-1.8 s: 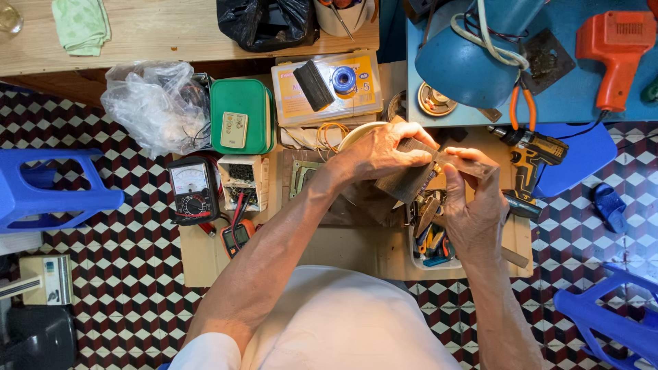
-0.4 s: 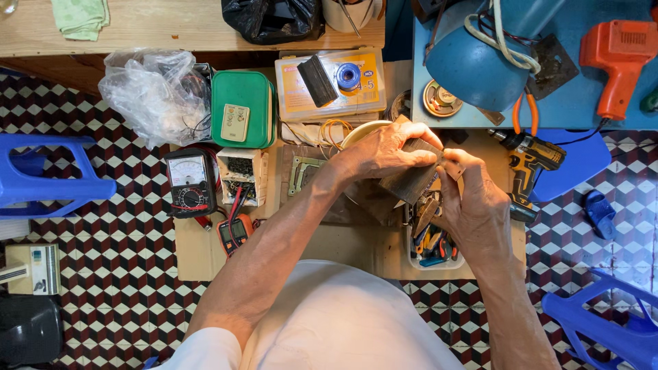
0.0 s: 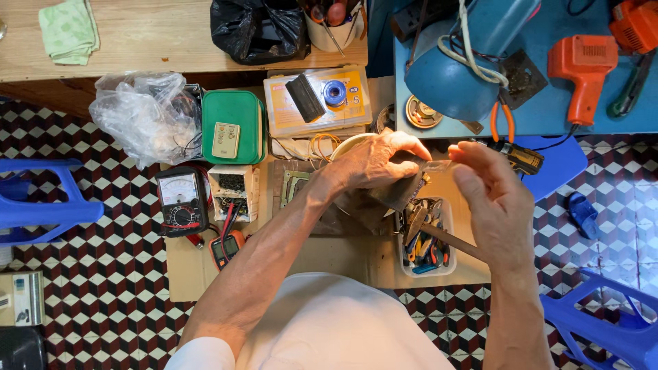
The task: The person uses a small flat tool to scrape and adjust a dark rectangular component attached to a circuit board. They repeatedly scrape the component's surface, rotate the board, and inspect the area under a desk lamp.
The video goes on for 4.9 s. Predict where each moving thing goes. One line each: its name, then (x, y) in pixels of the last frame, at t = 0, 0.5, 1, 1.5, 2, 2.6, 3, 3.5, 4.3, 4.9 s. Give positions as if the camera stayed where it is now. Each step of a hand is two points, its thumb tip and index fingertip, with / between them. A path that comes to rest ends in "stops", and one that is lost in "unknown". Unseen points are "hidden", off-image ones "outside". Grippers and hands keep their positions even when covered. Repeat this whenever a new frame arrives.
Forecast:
dark laminated transformer core with coil: (397, 185) (396, 182) (393, 182) (392, 182) (395, 177) (395, 182) (394, 179) (402, 176) (404, 176) (402, 170)
thin flat metal strip: hidden hidden hidden hidden hidden hidden (495, 118) (466, 152) (510, 233) (500, 192)
left hand: (414, 169)/(427, 157) (415, 171)/(427, 159) (410, 167)/(420, 160) (409, 175)/(417, 159) (424, 176)/(426, 159) (419, 175)/(413, 170) (418, 178)/(419, 151) (417, 187)/(428, 152) (397, 203)/(424, 143) (403, 201)/(416, 130)
right hand: (458, 169)/(462, 143) (442, 156)/(439, 137) (431, 159)/(426, 146) (424, 160)/(419, 154) (465, 142)/(474, 133) (466, 125)/(473, 119) (501, 131)/(504, 125) (458, 177)/(474, 155) (523, 230)/(524, 223) (484, 195)/(496, 172)

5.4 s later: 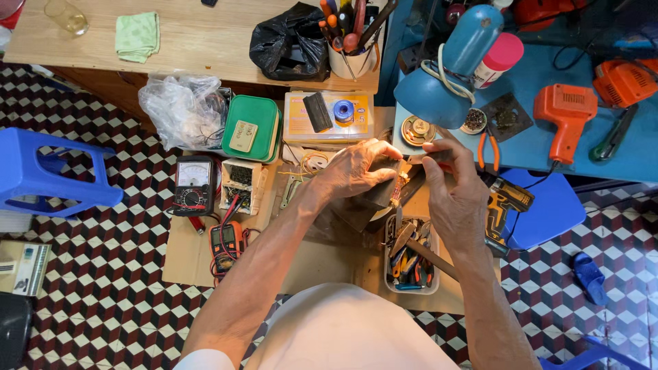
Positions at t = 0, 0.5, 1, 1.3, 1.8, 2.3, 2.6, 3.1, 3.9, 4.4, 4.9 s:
thin flat metal strip: (427, 159) (419, 155) (419, 156) (421, 157) (423, 155) (424, 156) (424, 155) (421, 155) (414, 153) hidden hidden
left hand: (392, 173)/(397, 156) (397, 173)/(397, 156) (396, 173)/(392, 144) (395, 172)/(388, 143) (397, 170)/(387, 144) (398, 171)/(401, 148) (397, 171)/(401, 147) (397, 171)/(402, 148) (396, 172)/(401, 148) (394, 173)/(401, 154) (381, 159)/(391, 154)
right hand: (425, 160)/(433, 145) (413, 169)/(423, 151) (411, 170)/(422, 154) (412, 170)/(422, 153) (415, 165)/(425, 148) (417, 164)/(427, 147) (417, 165)/(427, 148) (415, 164)/(424, 148) (407, 162)/(415, 147) (398, 163)/(408, 151) (413, 150)/(416, 134)

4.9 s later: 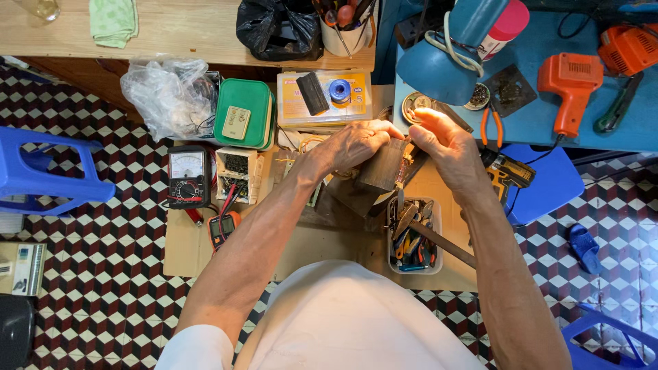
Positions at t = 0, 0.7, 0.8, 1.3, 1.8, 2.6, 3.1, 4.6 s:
thin flat metal strip: (455, 117) (455, 117) (455, 117) (455, 117) (451, 111) (423, 139) (419, 138) (423, 130)
left hand: (380, 143)/(390, 138) (384, 144)/(392, 142) (389, 148)/(398, 142) (388, 140)/(394, 134) (386, 139)/(393, 135) (389, 143)/(406, 115) (390, 145)/(406, 117) (391, 148)/(397, 123)
right hand: (414, 131)/(415, 114) (403, 141)/(406, 131) (400, 140)/(402, 133) (455, 126)/(468, 117) (465, 123)/(475, 119) (449, 144)/(449, 135) (444, 130)/(458, 128) (417, 141)/(423, 126)

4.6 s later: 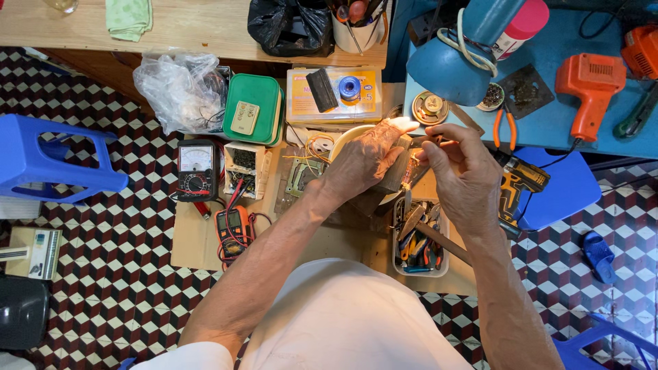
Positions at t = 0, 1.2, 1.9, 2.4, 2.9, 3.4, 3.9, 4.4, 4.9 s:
thin flat metal strip: (432, 140) (423, 139) (424, 139) (425, 139) (424, 141) (423, 141) (422, 144) (420, 143) (414, 142)
right hand: (426, 147)/(432, 131) (422, 139)/(431, 122) (424, 149)/(431, 134) (425, 148)/(435, 132) (423, 150)/(432, 135) (423, 151)/(432, 136) (419, 153)/(427, 137) (419, 157)/(430, 139) (420, 159)/(430, 142)

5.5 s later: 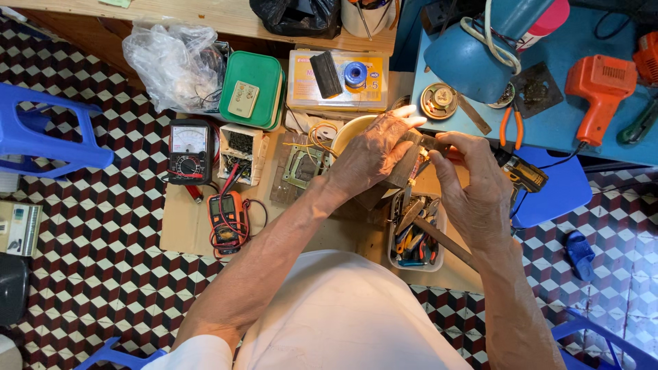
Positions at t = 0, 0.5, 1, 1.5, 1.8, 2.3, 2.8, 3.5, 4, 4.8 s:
thin flat metal strip: (438, 144) (435, 143) (431, 145) (421, 152) (425, 147) (421, 144) (432, 149) (442, 163) (427, 170) (429, 169)
left hand: (408, 153)/(413, 136) (406, 153)/(412, 134) (409, 149)/(416, 121) (407, 148)/(414, 120) (407, 148)/(413, 120) (405, 147)/(410, 120) (405, 150)/(415, 132) (405, 171)/(416, 126) (404, 188)/(413, 132) (403, 187)/(412, 131)
right hand: (431, 158)/(444, 142) (430, 155)/(443, 137) (427, 157)/(438, 141) (413, 173)/(422, 155) (422, 161)/(432, 144) (422, 156)/(432, 139) (427, 149)/(439, 132) (435, 159)/(434, 163) (424, 168)/(431, 159) (426, 165)/(431, 158)

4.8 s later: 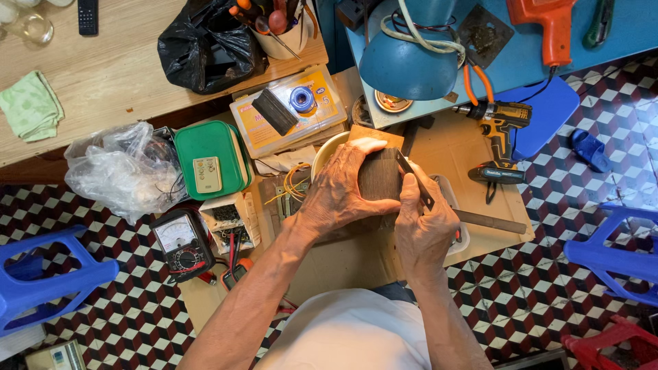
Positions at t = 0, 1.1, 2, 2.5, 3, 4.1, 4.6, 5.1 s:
dark laminated transformer core with coil: (379, 177) (376, 179) (382, 182) (379, 181) (373, 180) (351, 188) (359, 191) (366, 188)
thin flat metal strip: (414, 180) (403, 164) hidden hidden hidden hidden hidden hidden
thin flat metal strip: (450, 97) (450, 97) (450, 97) (450, 97) (450, 97) (444, 113) (447, 225) (437, 175)
left hand: (395, 207)/(380, 144) (387, 210)/(383, 148) (391, 220)/(389, 149) (385, 219)/(384, 151) (379, 224)/(380, 148) (371, 221)/(347, 156) (372, 187)/(367, 153) (377, 189)/(361, 163)
right hand: (409, 179)/(411, 166) (402, 166)/(404, 176) (400, 148)/(404, 125) (391, 152)/(397, 134) (432, 135)/(436, 126) (451, 123)/(449, 117) (464, 205)/(463, 204) (436, 189)/(441, 181)

